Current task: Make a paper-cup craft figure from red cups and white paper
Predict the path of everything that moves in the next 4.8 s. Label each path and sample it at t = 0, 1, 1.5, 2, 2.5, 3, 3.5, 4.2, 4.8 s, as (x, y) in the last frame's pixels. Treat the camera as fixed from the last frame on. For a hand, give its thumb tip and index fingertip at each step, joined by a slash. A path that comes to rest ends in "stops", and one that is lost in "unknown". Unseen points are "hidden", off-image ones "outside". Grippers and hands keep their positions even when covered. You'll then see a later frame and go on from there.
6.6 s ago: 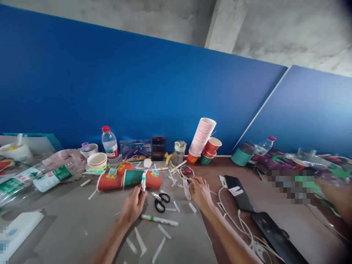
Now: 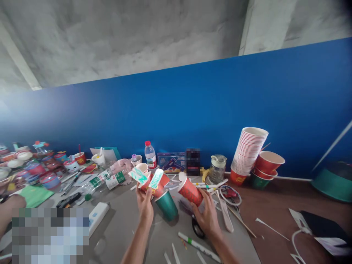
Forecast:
red paper cup with two paper strips: (155, 183) (164, 185) (166, 185) (164, 185) (165, 185) (163, 186) (166, 187) (185, 198) (184, 201)
green paper cup: (166, 205) hidden hidden (160, 209) stops
red paper cup with one paper piece: (191, 192) (182, 199) (183, 199) (182, 199) (183, 198) (182, 197) (184, 197) (204, 210) (207, 210)
left hand: (149, 186)/(143, 179) (163, 194)/(163, 183) (167, 199)/(168, 184) (162, 193)/(166, 185) (171, 198)/(169, 183) (168, 195)/(167, 186) (169, 194)/(169, 187) (190, 208)/(191, 197) (189, 211)/(187, 200)
right hand: (195, 201)/(198, 188) (190, 210)/(187, 197) (188, 209)/(189, 197) (189, 210)/(188, 197) (190, 211)/(188, 196) (192, 210)/(194, 194) (189, 208)/(190, 193) (213, 226)/(211, 209) (216, 226)/(215, 208)

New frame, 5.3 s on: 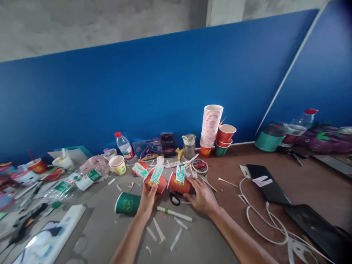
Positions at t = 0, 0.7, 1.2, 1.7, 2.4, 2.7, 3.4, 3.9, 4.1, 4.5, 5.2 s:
left hand: (156, 183)/(153, 176) (151, 183)/(148, 178) (151, 185)/(149, 181) (151, 185)/(146, 177) (159, 192)/(162, 191) (159, 193)/(163, 193) (160, 196)/(167, 196) (161, 196)/(166, 194) (161, 195)/(166, 194) stops
right hand: (187, 193)/(185, 180) (187, 192)/(185, 178) (189, 190)/(187, 174) (221, 171)/(220, 167) (204, 179)/(203, 172) (208, 176)/(206, 171) (207, 178)/(206, 171) (218, 173)/(219, 165) (207, 177)/(202, 174) (205, 177)/(201, 171) (227, 175)/(223, 174)

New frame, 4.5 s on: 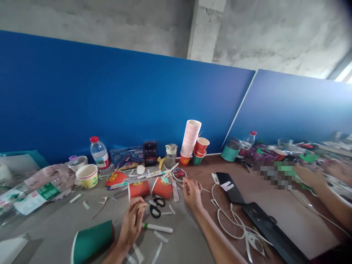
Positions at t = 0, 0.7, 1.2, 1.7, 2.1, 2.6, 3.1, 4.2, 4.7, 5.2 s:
red paper cup with one paper piece: (163, 188) (163, 188) (159, 189) (154, 193) stops
thin white tape roll: (179, 175) (179, 175) (179, 175) (179, 175) (179, 175) (179, 175) (179, 175) (181, 168) (171, 178) (165, 185)
left hand: (142, 208)/(147, 207) (143, 207)/(147, 205) (143, 206)/(147, 206) (135, 202)/(139, 200) (137, 202)/(139, 201) (138, 203)/(141, 202) (138, 203)/(142, 203) (139, 204)/(142, 204) (143, 202)/(145, 203) (148, 192)/(148, 184)
right hand: (185, 186)/(182, 181) (204, 183)/(201, 183) (166, 201)/(163, 182) (164, 202)/(156, 186) (164, 201)/(164, 179) (187, 180)/(184, 177) (178, 197)/(174, 199) (184, 176)/(182, 176) (180, 187)/(180, 185) (178, 184)/(176, 186)

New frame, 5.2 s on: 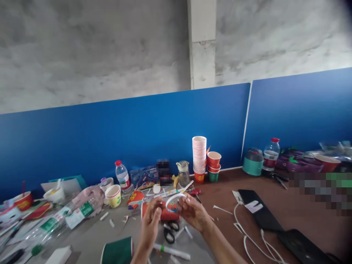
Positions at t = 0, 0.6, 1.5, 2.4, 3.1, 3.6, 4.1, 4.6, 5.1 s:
thin white tape roll: (176, 202) (175, 217) (174, 217) (173, 220) (173, 221) (169, 214) (171, 209) stops
left hand: (160, 208)/(161, 201) (171, 220)/(175, 219) (168, 217)/(169, 216) (166, 218)/(170, 219) (169, 219)/(170, 220) (160, 213)/(161, 214) (163, 214)/(164, 215) (166, 219)/(168, 216) (168, 218)/(168, 217)
right hand: (188, 201)/(187, 203) (185, 208)/(181, 218) (184, 221)/(183, 223) (183, 222)/(179, 225) (180, 222)/(177, 227) (179, 220)/(175, 221) (180, 218)/(178, 213) (182, 211)/(181, 216) (177, 217)/(177, 217)

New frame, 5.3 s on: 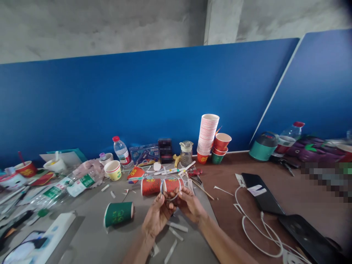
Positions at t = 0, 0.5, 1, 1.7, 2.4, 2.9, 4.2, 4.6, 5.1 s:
thin white tape roll: (171, 188) (173, 192) (166, 191) (174, 192) (181, 201) (179, 199) (180, 202) (176, 196) (167, 204)
left hand: (165, 196)/(167, 195) (167, 195)/(168, 196) (164, 199)/(166, 192) (169, 203)/(174, 209) (177, 214)/(181, 223) (174, 207)/(179, 210) (171, 203)/(176, 204) (172, 202)/(175, 203) (162, 196)/(165, 198)
right hand: (178, 194)/(179, 194) (182, 185)/(181, 183) (171, 203)/(166, 203) (176, 200)/(168, 197) (180, 190)/(176, 186) (186, 189)/(178, 180) (184, 191)/(178, 189) (183, 191)/(178, 190) (169, 202)/(168, 216)

